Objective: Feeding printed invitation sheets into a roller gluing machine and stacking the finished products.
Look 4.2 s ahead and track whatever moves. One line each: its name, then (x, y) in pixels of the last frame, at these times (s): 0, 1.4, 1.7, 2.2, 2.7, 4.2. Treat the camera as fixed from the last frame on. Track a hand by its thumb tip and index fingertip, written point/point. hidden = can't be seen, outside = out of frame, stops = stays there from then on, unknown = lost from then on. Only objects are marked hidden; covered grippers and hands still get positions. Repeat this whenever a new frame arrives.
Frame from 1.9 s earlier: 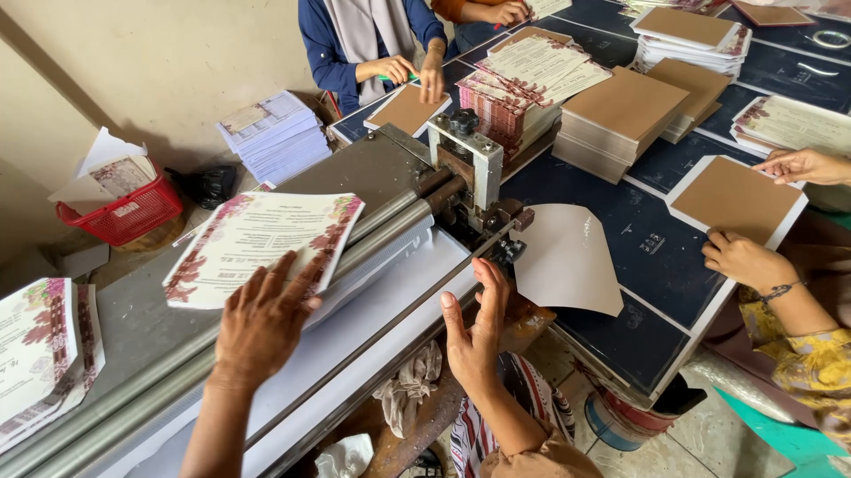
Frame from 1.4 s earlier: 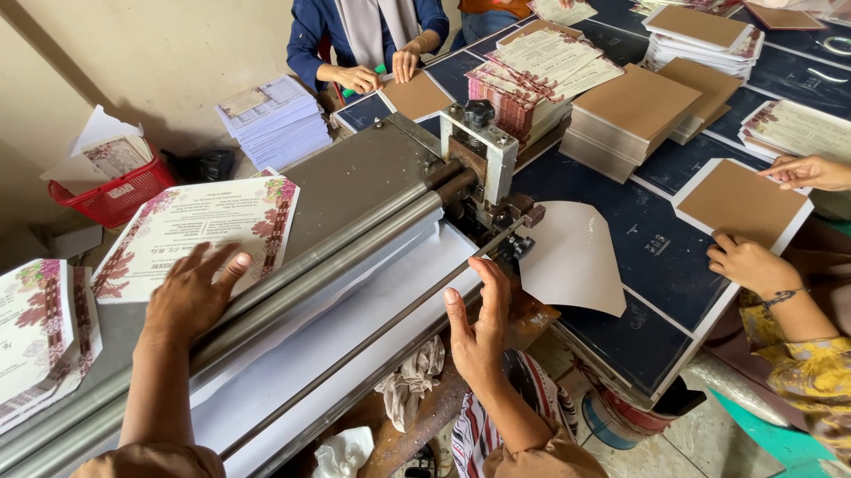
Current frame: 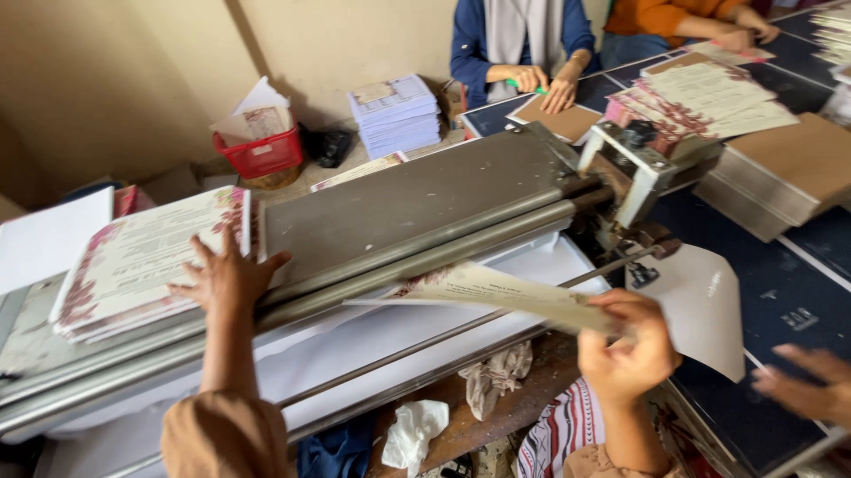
floral invitation sheet: (485, 292) (714, 306) stops
floral invitation sheet: (157, 259) (399, 213) (445, 201) (462, 199) (459, 203) (372, 206)
left hand: (291, 255)/(227, 222) (427, 269)/(440, 233) (489, 251)/(490, 211) (528, 269)/(510, 209) (521, 277)/(507, 213) (425, 240)/(412, 221)
right hand: (609, 307)/(606, 310) (687, 309)/(727, 301) (601, 314)/(626, 291) (590, 310)/(606, 287) (581, 310)/(596, 287) (526, 256)/(543, 236)

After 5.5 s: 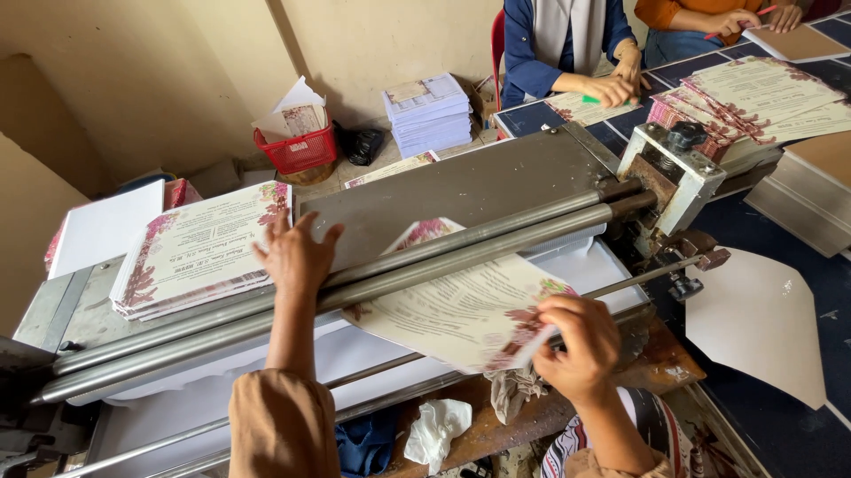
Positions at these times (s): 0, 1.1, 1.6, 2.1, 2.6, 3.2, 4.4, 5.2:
floral invitation sheet: (452, 299) (701, 192) (691, 182) (711, 181) (745, 328) (768, 327) stops
floral invitation sheet: (202, 246) (220, 247) (231, 232) (471, 212) (481, 209) (489, 213) (488, 207) (512, 206)
left hand: (341, 226)/(314, 213) (259, 249)/(244, 255) (302, 235)/(287, 203) (521, 290)/(524, 242) (530, 283)/(533, 236) (534, 286)/(537, 241) (523, 274)/(528, 227) (548, 281)/(556, 233)
right hand: (544, 321)/(545, 315) (654, 291)/(686, 287) (658, 289)/(678, 289) (687, 291)/(693, 284) (773, 356)/(732, 363) (586, 362)/(585, 365) (500, 410)/(503, 422) (499, 415)/(495, 418)

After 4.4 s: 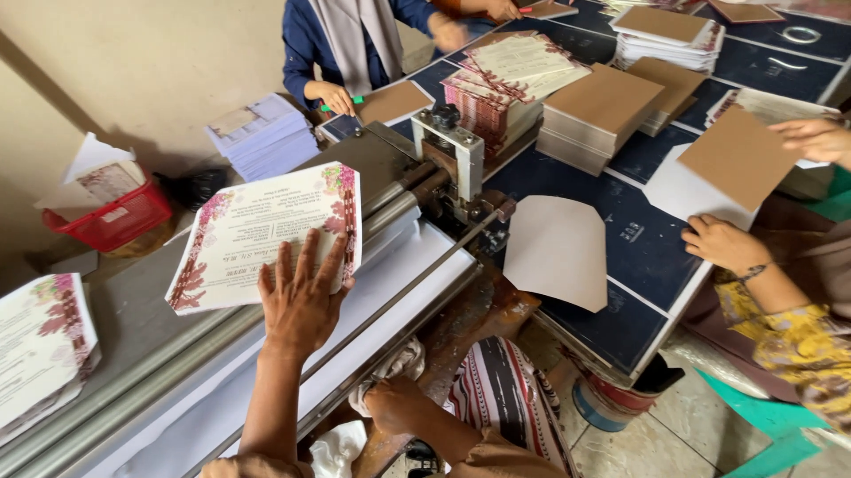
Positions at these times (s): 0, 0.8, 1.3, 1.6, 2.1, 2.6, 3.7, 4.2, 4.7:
floral invitation sheet: (266, 236) (286, 229) (284, 229) (279, 230) (283, 229) (270, 238) (260, 251) (184, 261) (201, 244)
left hand: (351, 281)/(340, 235) (374, 279)/(365, 233) (372, 279)/(363, 232) (368, 280)/(359, 233) (373, 278)/(363, 232) (356, 286)/(348, 240) (339, 298)/(331, 253) (270, 267)/(249, 235) (238, 261)/(236, 257)
right hand: (389, 410)/(394, 421) (388, 416)/(387, 420) (380, 408)/(382, 413) (379, 411)/(377, 415) (377, 405)/(375, 405) (367, 418)/(381, 412) (357, 379)/(379, 390) (383, 292)/(385, 296) (338, 297)/(346, 286)

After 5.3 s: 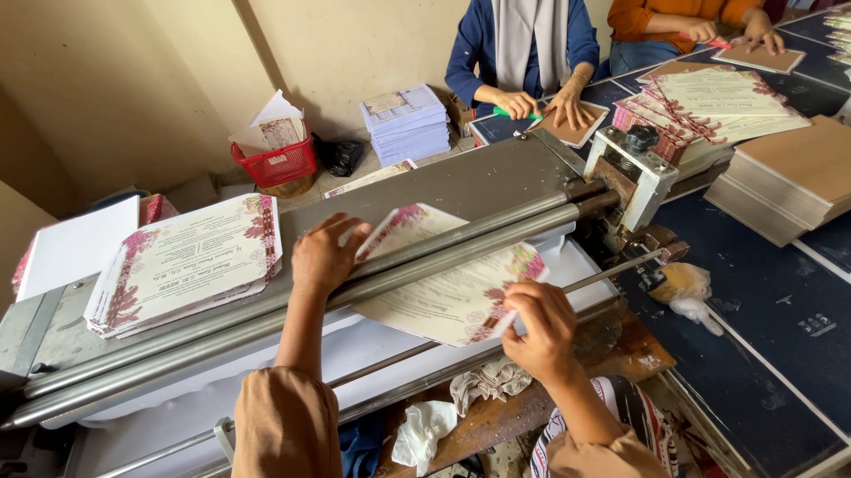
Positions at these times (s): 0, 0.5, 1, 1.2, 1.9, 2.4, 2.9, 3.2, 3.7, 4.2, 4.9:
floral invitation sheet: (445, 276) (722, 198) (730, 315) stops
floral invitation sheet: (186, 262) (186, 262) (194, 259) (200, 253) (437, 212) (459, 217) (376, 194) (130, 100) (341, 223) (395, 287) (592, 198)
left hand: (370, 228)/(361, 221) (302, 255)/(250, 232) (253, 257)/(242, 248) (275, 231)/(260, 218) (504, 251)/(502, 214) (523, 279)/(528, 236) (321, 221)/(329, 223) (232, 246)/(190, 206) (397, 242)/(398, 234) (377, 236)/(388, 230) (283, 273)/(229, 237)
right hand: (510, 309)/(505, 310) (696, 299)/(725, 305) (772, 350)/(785, 373) (769, 330)/(801, 343) (639, 296)/(651, 280) (619, 293)/(632, 280) (625, 297)/(630, 285) (616, 295)/(620, 284) (461, 311)/(468, 295) (467, 306)/(458, 309) (611, 292)/(636, 271)

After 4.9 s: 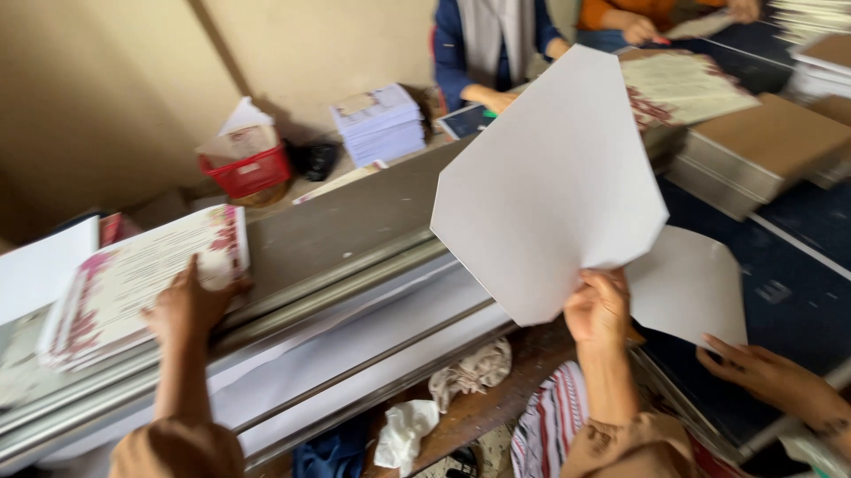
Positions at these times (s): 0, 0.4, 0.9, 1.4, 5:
floral invitation sheet: (552, 186) (751, 208) (708, 310) (695, 314) (695, 314)
floral invitation sheet: (149, 283) (148, 277) (277, 244) (387, 218) (269, 233)
left hand: (252, 285)/(194, 253) (200, 276)/(191, 265) (328, 280)/(337, 254) (449, 278)/(452, 237) (321, 245)/(313, 239)
right hand: (578, 276)/(600, 254) (675, 296)/(683, 307) (694, 314)/(654, 337) (633, 299)/(616, 294) (494, 318)/(490, 318)

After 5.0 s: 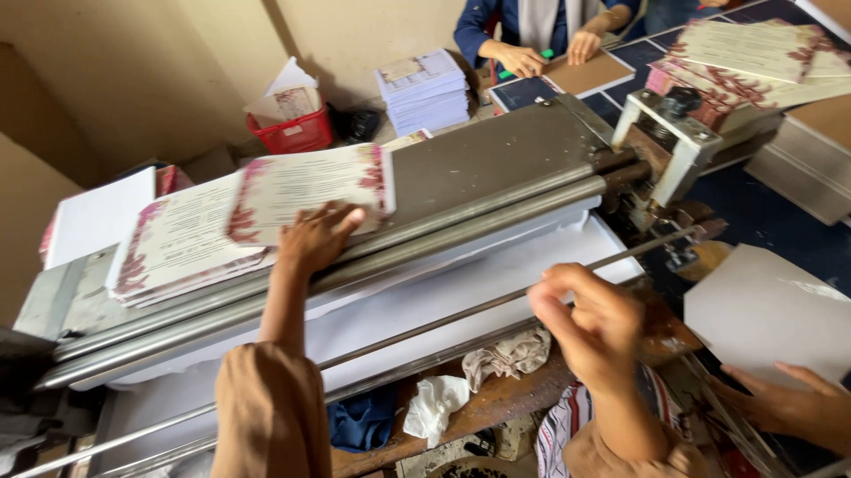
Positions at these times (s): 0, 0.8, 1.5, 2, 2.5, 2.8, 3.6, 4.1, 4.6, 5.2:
floral invitation sheet: (312, 195) (413, 284) (782, 245) (760, 296) (769, 308) stops
floral invitation sheet: hidden (191, 233) (189, 233) (196, 233) (200, 230) (287, 204) (402, 223) (473, 277) (703, 168) (739, 180)
left hand: (363, 212)/(355, 205) (329, 218)/(295, 199) (256, 219)/(241, 221) (249, 232)/(253, 240) (266, 213)/(261, 216) (357, 208)/(337, 195) (398, 208)/(396, 214) (324, 211)/(303, 200) (288, 234)/(227, 206) (240, 214)/(237, 214)
right hand: (541, 305)/(537, 304) (533, 299)/(526, 295) (775, 334)/(778, 340) (782, 342)/(769, 338) (747, 303)/(770, 302) (657, 277)/(678, 269) (478, 281)/(480, 258) (587, 294)/(592, 290) (674, 283)/(691, 286) (692, 284)/(706, 286)

